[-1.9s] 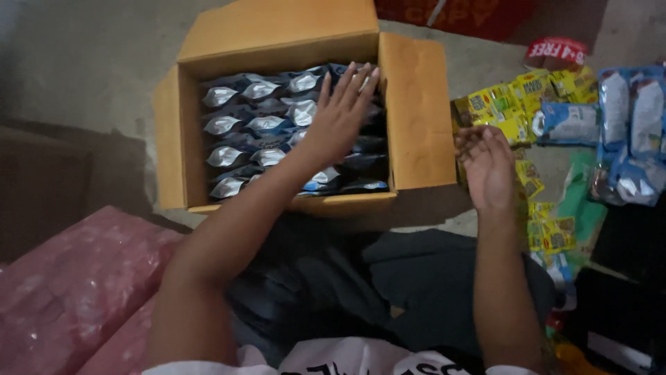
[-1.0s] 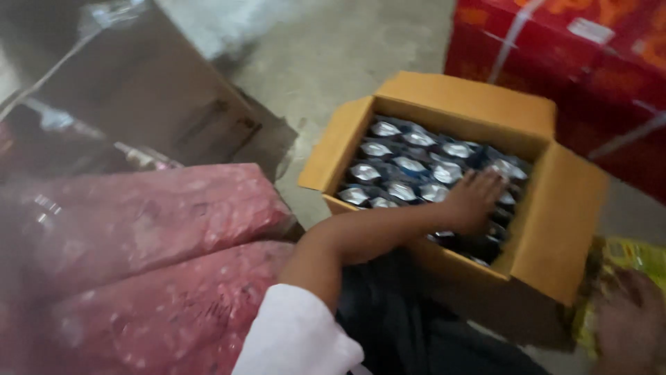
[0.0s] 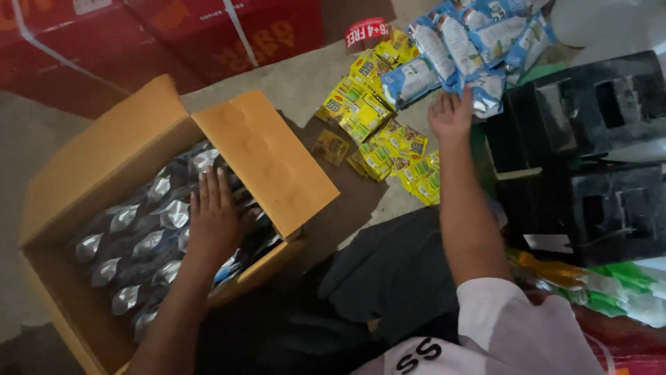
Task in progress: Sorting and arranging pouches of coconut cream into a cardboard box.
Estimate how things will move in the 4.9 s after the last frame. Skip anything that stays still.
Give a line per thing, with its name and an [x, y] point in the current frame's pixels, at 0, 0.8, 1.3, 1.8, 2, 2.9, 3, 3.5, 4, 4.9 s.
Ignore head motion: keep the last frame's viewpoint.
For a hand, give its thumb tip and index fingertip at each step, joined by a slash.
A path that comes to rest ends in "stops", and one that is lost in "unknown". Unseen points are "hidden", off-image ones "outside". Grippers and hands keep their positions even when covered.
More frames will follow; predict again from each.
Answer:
blue and white coconut cream pouch: [485, 92] [476, 55] [261, 228] [200, 184] [213, 177] [224, 223] hidden hidden hidden hidden
blue and white coconut cream pouch: [412, 81] [412, 81] [412, 81] [412, 81] [412, 81] [412, 81] [412, 81] [412, 81] [412, 81] [401, 91]
left hand: [257, 212]/[219, 171] [195, 206]/[175, 162] [244, 245]/[241, 216] [194, 192]/[184, 188] [204, 186]/[194, 185] [250, 234]/[217, 181] [266, 237]/[226, 191] [262, 240]/[240, 196] [240, 242]/[238, 219] [250, 217]/[223, 168]
right hand: [473, 87]/[452, 92] [511, 76]/[490, 78] [290, 214]/[265, 222] [325, 171]/[318, 167] [328, 166]/[319, 163] [328, 164]/[321, 162] [328, 165]/[321, 163] [323, 159]/[316, 158] [390, 116]/[383, 116] [435, 90]/[426, 95]

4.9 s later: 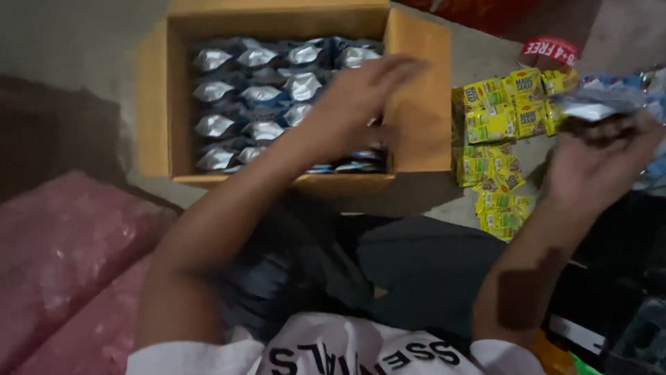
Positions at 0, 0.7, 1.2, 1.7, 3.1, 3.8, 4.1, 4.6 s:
blue and white coconut cream pouch: [598, 107] [362, 118] [375, 143] [373, 140] [374, 149] [378, 149] hidden hidden
left hand: [391, 130]/[420, 67] [358, 125]/[367, 94] [367, 151]/[389, 124] [359, 130]/[396, 116] [353, 155]/[361, 141] [384, 148]/[384, 97] [394, 120]/[393, 75] [390, 117]/[383, 77]
right hand: [635, 127]/[617, 128] [500, 141]/[491, 138] [507, 143]/[503, 135] [503, 143]/[497, 136] [490, 136]/[485, 130] [489, 130]/[483, 124] [488, 137]/[482, 134] [487, 133]/[484, 128]

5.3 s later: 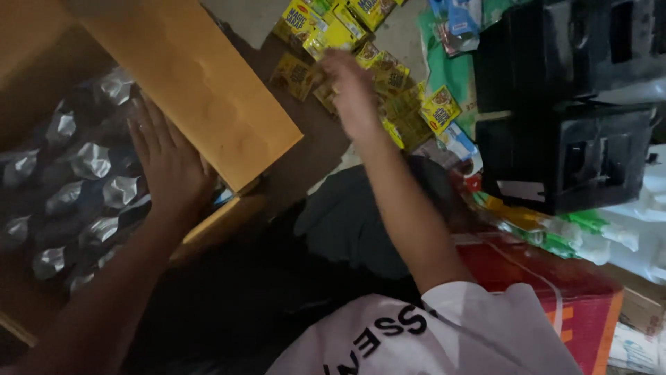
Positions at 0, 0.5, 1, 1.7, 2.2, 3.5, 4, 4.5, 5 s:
blue and white coconut cream pouch: hidden [461, 12] [430, 48] [388, 80] [255, 161] [25, 208] [38, 200] [39, 206] [49, 214]
blue and white coconut cream pouch: hidden hidden hidden hidden hidden [286, 243] [286, 243] [286, 243] [320, 182]
left hand: [209, 139]/[164, 101] [214, 136]/[165, 93] [219, 122]/[163, 80] [230, 151]/[219, 140] [239, 163]/[247, 132] [29, 207]/outside [80, 194]/[13, 194] [77, 202]/outside [47, 198]/outside
right hand: [342, 59]/[335, 63] outside [463, 23]/[443, 23] [416, 80]/[407, 73] [316, 183]/[317, 144] [309, 126]/[301, 120] [320, 115]/[313, 106] [405, 43]/[406, 36] [357, 101]/[387, 92]

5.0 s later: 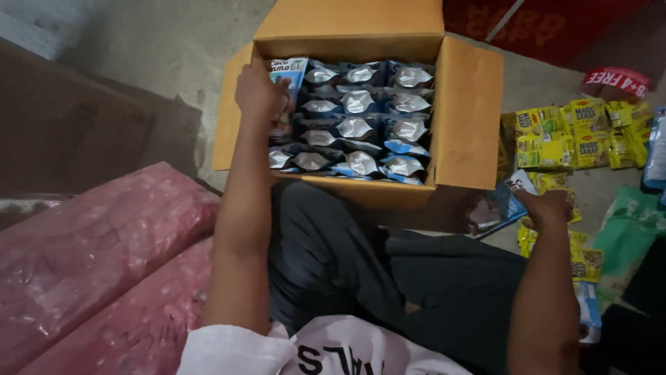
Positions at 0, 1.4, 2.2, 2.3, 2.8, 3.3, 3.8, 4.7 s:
blue and white coconut cream pouch: [503, 204] [451, 198] [396, 157] [350, 114] [279, 85] [281, 87] [284, 86] [255, 110]
left hand: [292, 83]/[266, 67] [451, 184]/[467, 146] [401, 135]/[417, 109] [347, 76]/[366, 81] [267, 50]/[281, 47] [267, 56]/[251, 42] [301, 96]/[279, 44] [302, 88]/[282, 55]
right hand: [513, 190]/[542, 203] [434, 232]/[422, 225] [378, 242]/[387, 235] [395, 228]/[409, 221] [431, 199]/[433, 192] [432, 195]/[429, 189] [432, 196]/[427, 188] [425, 195]/[421, 192]

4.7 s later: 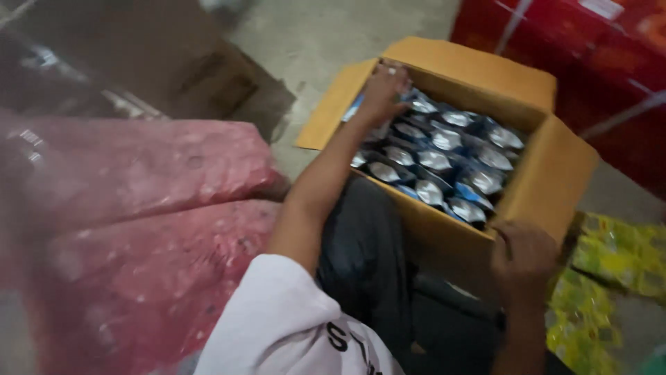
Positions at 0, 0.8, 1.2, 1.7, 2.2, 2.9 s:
blue and white coconut cream pouch: [366, 108] [368, 110] [368, 108] [368, 107] [372, 112] [390, 114]
left hand: [407, 107]/[404, 74] [409, 104]/[400, 61] [408, 104]/[399, 60] [408, 103]/[398, 60] [410, 106]/[402, 65] [388, 98]/[385, 81]

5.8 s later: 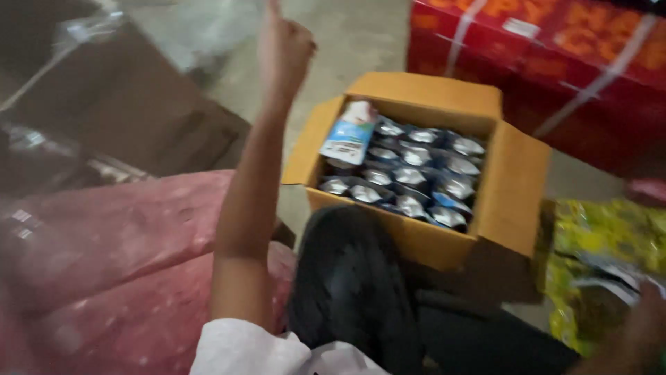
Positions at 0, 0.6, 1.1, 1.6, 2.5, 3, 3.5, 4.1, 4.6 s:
blue and white coconut cream pouch: [614, 292] [581, 321] [515, 218] [424, 110] [384, 156] [381, 157] [384, 154] [393, 151] [393, 151]
blue and white coconut cream pouch: [624, 276] [586, 271] [530, 314] [566, 310] [547, 295] [547, 295] [583, 268] [518, 259] [506, 225]
left hand: [302, 28]/[297, 16] [500, 239]/[552, 207] [476, 234]/[499, 219] [428, 124]/[429, 120] [375, 134]/[383, 120] [397, 155]/[400, 121] [405, 152]/[400, 119] [455, 203]/[479, 153] [462, 239]/[507, 187]
right hand: [649, 280]/[662, 283] [629, 309]/[630, 300] [583, 302]/[564, 308] [594, 295]/[594, 287] [565, 280]/[563, 273] [564, 286]/[566, 276] [618, 283]/[636, 282] [569, 273]/[585, 282] [562, 260]/[547, 249]

